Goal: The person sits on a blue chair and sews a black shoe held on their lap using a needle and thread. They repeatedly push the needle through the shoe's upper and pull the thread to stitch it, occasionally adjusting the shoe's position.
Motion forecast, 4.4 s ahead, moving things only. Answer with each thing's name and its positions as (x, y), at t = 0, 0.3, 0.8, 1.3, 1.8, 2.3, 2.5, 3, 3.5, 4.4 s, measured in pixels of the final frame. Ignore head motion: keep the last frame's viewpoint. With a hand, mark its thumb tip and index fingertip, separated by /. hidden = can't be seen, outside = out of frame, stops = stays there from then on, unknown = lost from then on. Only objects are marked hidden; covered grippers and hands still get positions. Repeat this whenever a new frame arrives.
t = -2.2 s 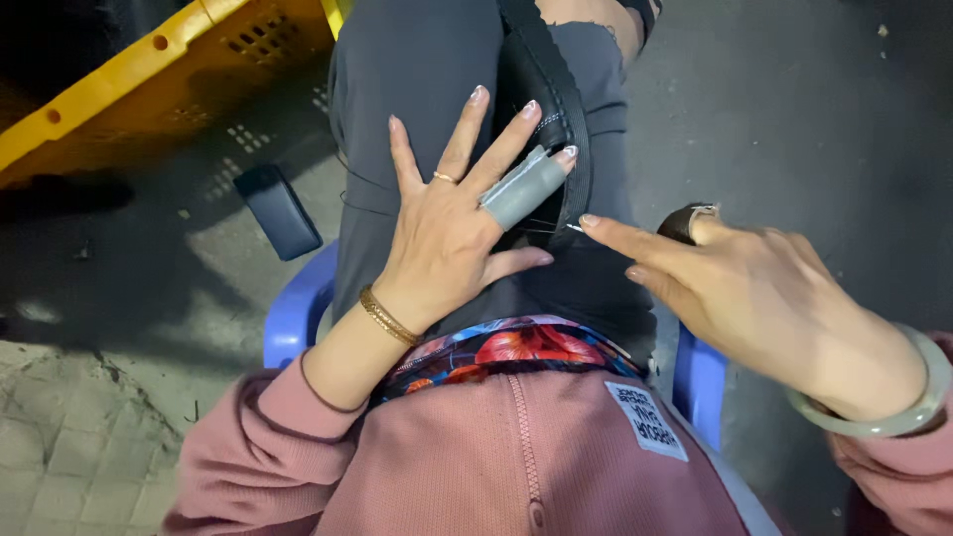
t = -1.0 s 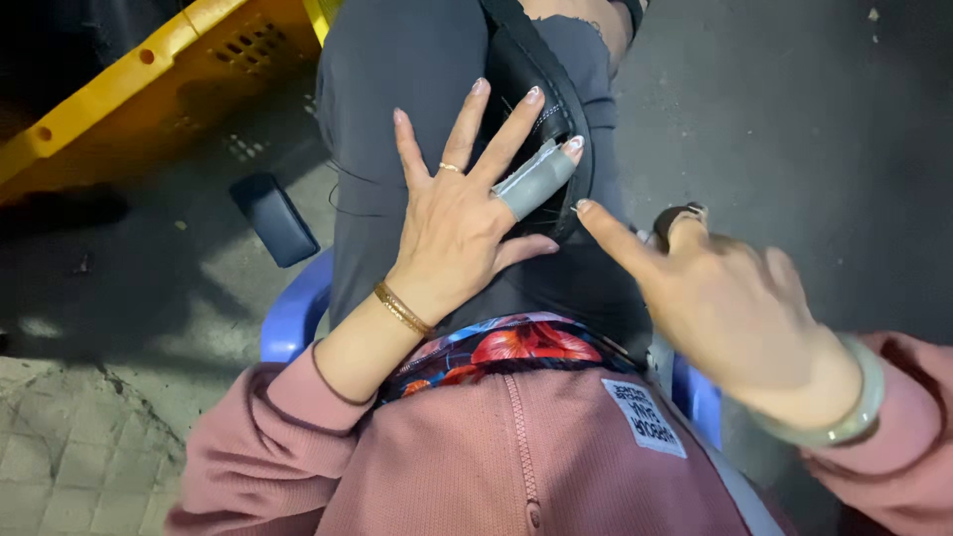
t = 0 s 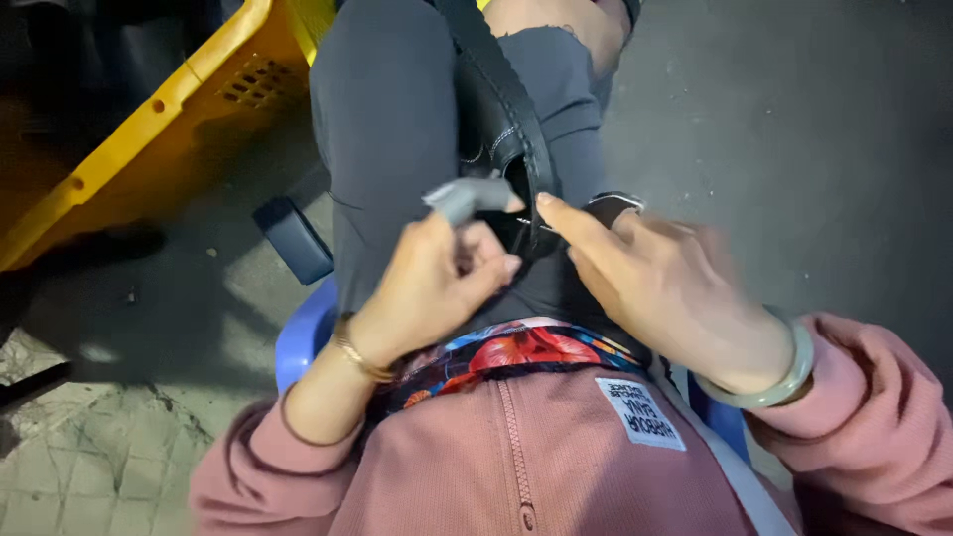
wooden-handled sewing awl: (545, 228) (561, 232) (588, 240) (616, 247) hidden hidden hidden (807, 161) (579, 198) (663, 253)
black thread: (509, 220) (540, 229) (586, 242) (493, 220) (488, 213) (431, 169) (408, 151) (372, 195) (338, 209) (338, 209)
left hand: (515, 257)/(513, 207) (535, 255)/(552, 194) (518, 221)/(550, 184) (449, 224)/(428, 211) (562, 363)/(574, 334) (417, 207)/(469, 185) (250, 81)/(300, 41) (214, 142)/(233, 147) (533, 255)/(518, 223) (454, 210)/(421, 162)
right hand: (582, 251)/(548, 201) (652, 262)/(571, 204) (769, 329)/(706, 260) (574, 273)/(590, 250) (604, 294)/(556, 257) (633, 218)/(629, 220) (610, 235)/(630, 245) (730, 162)/(728, 132) (534, 224)/(558, 196) (611, 274)/(603, 254)

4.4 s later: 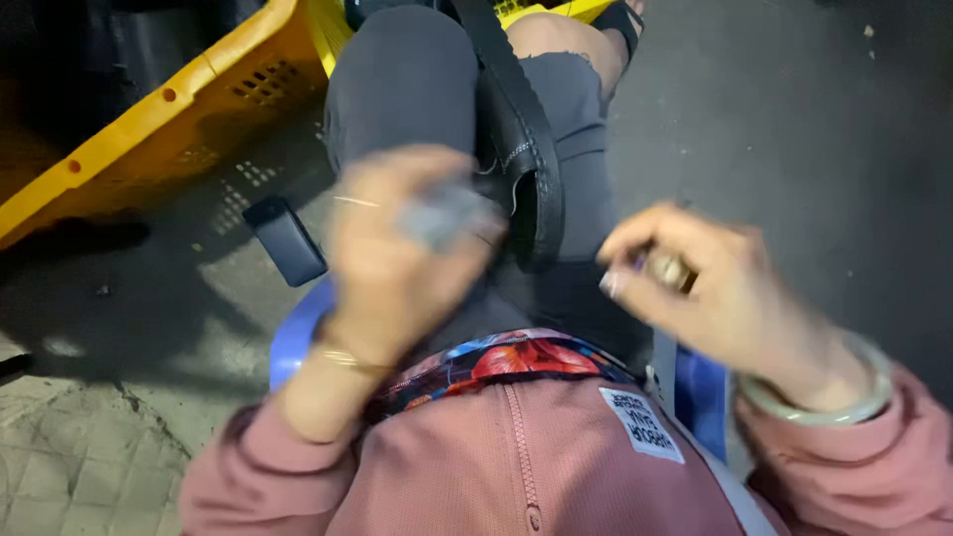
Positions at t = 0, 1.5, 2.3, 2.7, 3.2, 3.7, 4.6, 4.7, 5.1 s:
wooden-handled sewing awl: (666, 268) (561, 237) (563, 237) (556, 234) (625, 263) (703, 294) (861, 172) (833, 186) (683, 258)
black thread: (366, 206) (366, 206) (370, 240) (371, 252) (589, 240) (602, 256) (664, 179) (618, 203) hidden
left hand: (472, 215)/(444, 168) (543, 252)/(524, 240) (521, 270)/(514, 257) (521, 239)/(526, 214) (546, 243)/(574, 206) (442, 199)/(441, 158) (461, 260)/(452, 246) (462, 240)/(466, 240) (288, 105)/(314, 150)
right hand: (615, 286)/(608, 267) (694, 273)/(580, 239) (588, 263)/(559, 206) (601, 253)/(563, 208) (725, 302)/(631, 245) (691, 266)/(643, 275) (801, 169)/(818, 125) (735, 186)/(732, 150) (719, 205)/(693, 251)

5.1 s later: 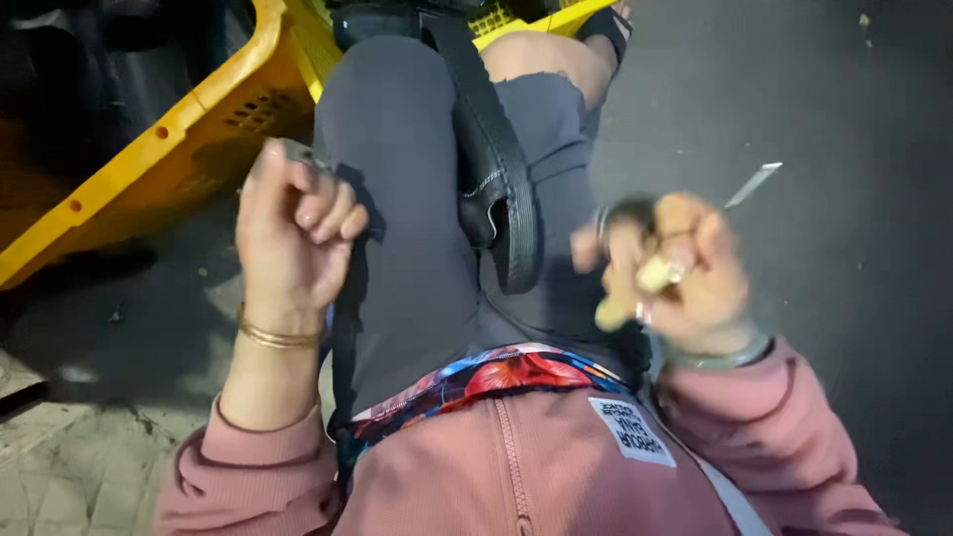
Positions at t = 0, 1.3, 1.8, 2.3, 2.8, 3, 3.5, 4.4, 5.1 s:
black leather sandal: (494, 156) (488, 149) (484, 150) (475, 159) (489, 145) (498, 153) stops
wooden-handled sewing awl: (655, 274) (541, 247) (528, 250) (523, 245) (536, 241) (550, 241) (576, 258) (634, 294) (671, 221)
black thread: hidden (386, 230) (386, 230) (359, 228) (350, 224) (361, 227) (579, 250) hidden (413, 200)
left hand: (266, 143)/(292, 184) (528, 348)/(510, 260) (536, 344)/(505, 294) (487, 264)/(475, 258) (503, 264)/(506, 221) (508, 276)/(513, 217) (504, 247)/(528, 211) (525, 298)/(536, 281) (310, 184)/(340, 202)
right hand: (685, 221)/(666, 265) (629, 279)/(555, 239) (677, 259)/(513, 226) (561, 279)/(524, 217) (571, 260)/(544, 222) (612, 272)/(555, 230) (710, 341)/(643, 268) (617, 298)/(585, 237) (617, 228)/(621, 246)

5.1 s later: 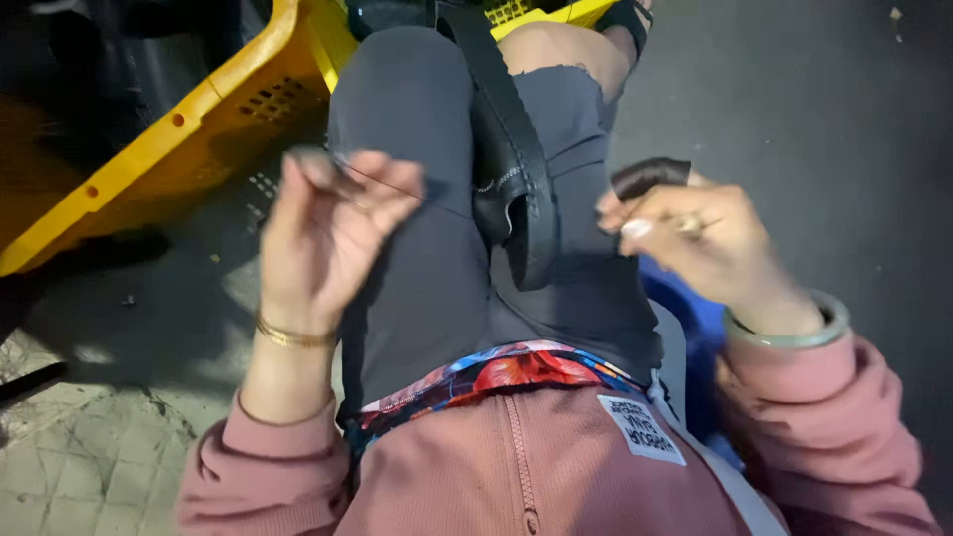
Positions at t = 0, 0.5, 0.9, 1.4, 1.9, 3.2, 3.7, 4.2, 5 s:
black leather sandal: (511, 149) (511, 149) (518, 145) (516, 172) (484, 179) (499, 165) (503, 155) stops
wooden-handled sewing awl: (686, 225) (693, 263) (580, 196) (575, 245) (552, 264) (530, 253) (550, 256) (575, 270) (620, 294)
black thread: (424, 198) (650, 228) (544, 241) (445, 254) (370, 263) (396, 259) (388, 254) (600, 260) (507, 251)
left hand: (321, 180)/(351, 199) (473, 219)/(488, 155) (12, 232)/(24, 258) (396, 291)/(347, 312) (514, 306)/(509, 276) (520, 305)/(502, 288) (514, 282)/(520, 243) (541, 268)/(553, 237) (493, 266)/(478, 255)
right hand: (630, 230)/(634, 248) (716, 221)/(689, 262) (526, 209)/(570, 214) (536, 251)/(565, 242) (620, 308)/(566, 254) (591, 280)/(534, 235) (584, 282)/(552, 236) (757, 326)/(653, 269) (572, 292)/(569, 300)

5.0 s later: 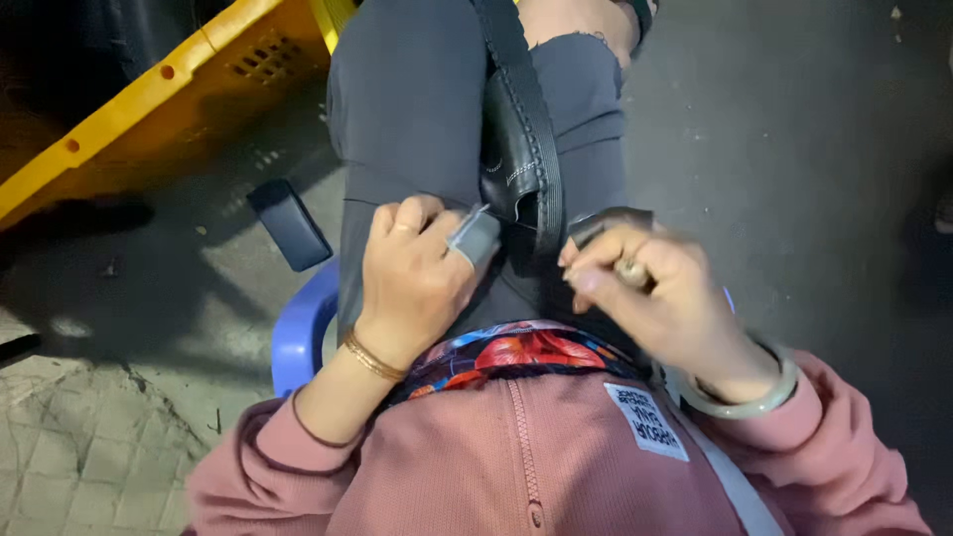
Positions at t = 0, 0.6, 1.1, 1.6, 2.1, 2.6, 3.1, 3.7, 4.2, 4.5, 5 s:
wooden-handled sewing awl: (630, 271) (917, 187) (671, 250) (760, 242) (554, 230) (557, 227) (543, 227) (561, 229) hidden hidden hidden
black thread: (514, 225) (664, 188) (668, 215) (524, 212) (418, 209) (392, 199) (392, 199) (384, 195) (383, 187) (371, 185) (647, 240)
left hand: (500, 240)/(484, 228) (485, 267)/(445, 252) (278, 106)/(309, 135) (557, 270)/(555, 188) (318, 217)/(325, 196) (538, 329)/(529, 241) (550, 325)/(512, 316) (521, 299)/(531, 291) (530, 257)/(544, 192) (551, 235)/(570, 189) (543, 226)/(565, 189)
right hand: (581, 267)/(576, 277) (855, 174)/(868, 130) (674, 210)/(675, 264) (652, 218)/(645, 222) (624, 269)/(568, 223) (643, 265)/(573, 219) (609, 236)/(537, 196) (595, 252)/(561, 188) (640, 255)/(577, 205) (655, 253)/(584, 197) (764, 308)/(711, 240)

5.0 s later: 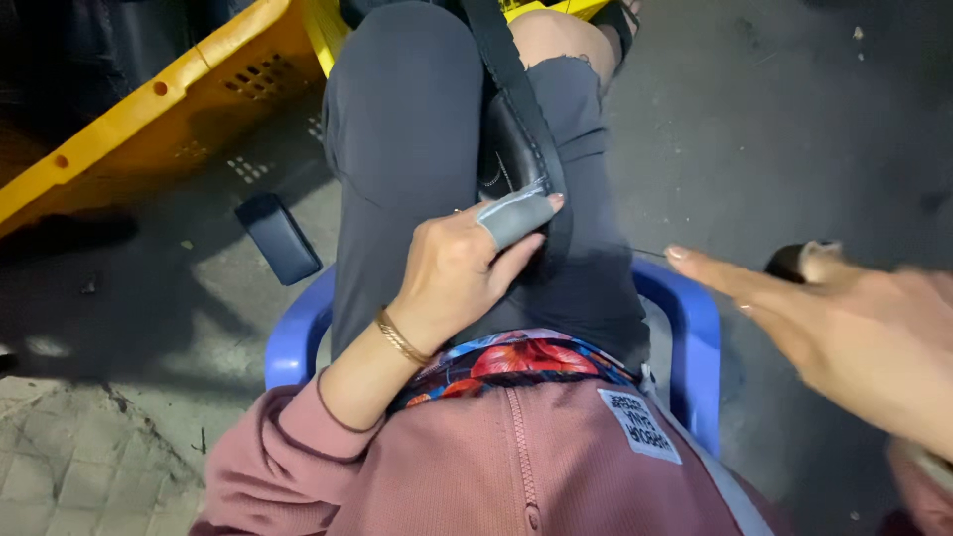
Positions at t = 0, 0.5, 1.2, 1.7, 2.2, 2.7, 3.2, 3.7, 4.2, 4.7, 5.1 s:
black leather sandal: (518, 141) (511, 155) (511, 155) (511, 155) (511, 155) (511, 155) (511, 155) (506, 133) (507, 127) (505, 139) (519, 106)
wooden-handled sewing awl: hidden (640, 261) (636, 249) (634, 242) (650, 269) (657, 218) (542, 223) (547, 223) (538, 223) (546, 230) hidden
black thread: (633, 249) (510, 236) (703, 165) hidden hidden hidden (384, 227) (384, 227) (384, 227) hidden hidden
left hand: (535, 236)/(555, 200) (456, 218)/(435, 194) (493, 245)/(477, 198) (327, 181)/(313, 180) (365, 137)/(342, 173) (440, 251)/(439, 259) (488, 297)/(489, 244) (531, 328)/(520, 245) (539, 329)/(503, 314) (508, 277)/(498, 250) (498, 268)/(497, 257)
right hand: (745, 312)/(693, 248) (591, 275)/(601, 250) (753, 197)/(752, 151) (595, 241)/(604, 249) (622, 202)/(640, 242) (624, 240)/(618, 227) (612, 250)/(553, 211) (626, 256)/(561, 213) (654, 226)/(532, 192) (562, 258)/(533, 193) (629, 265)/(565, 198)

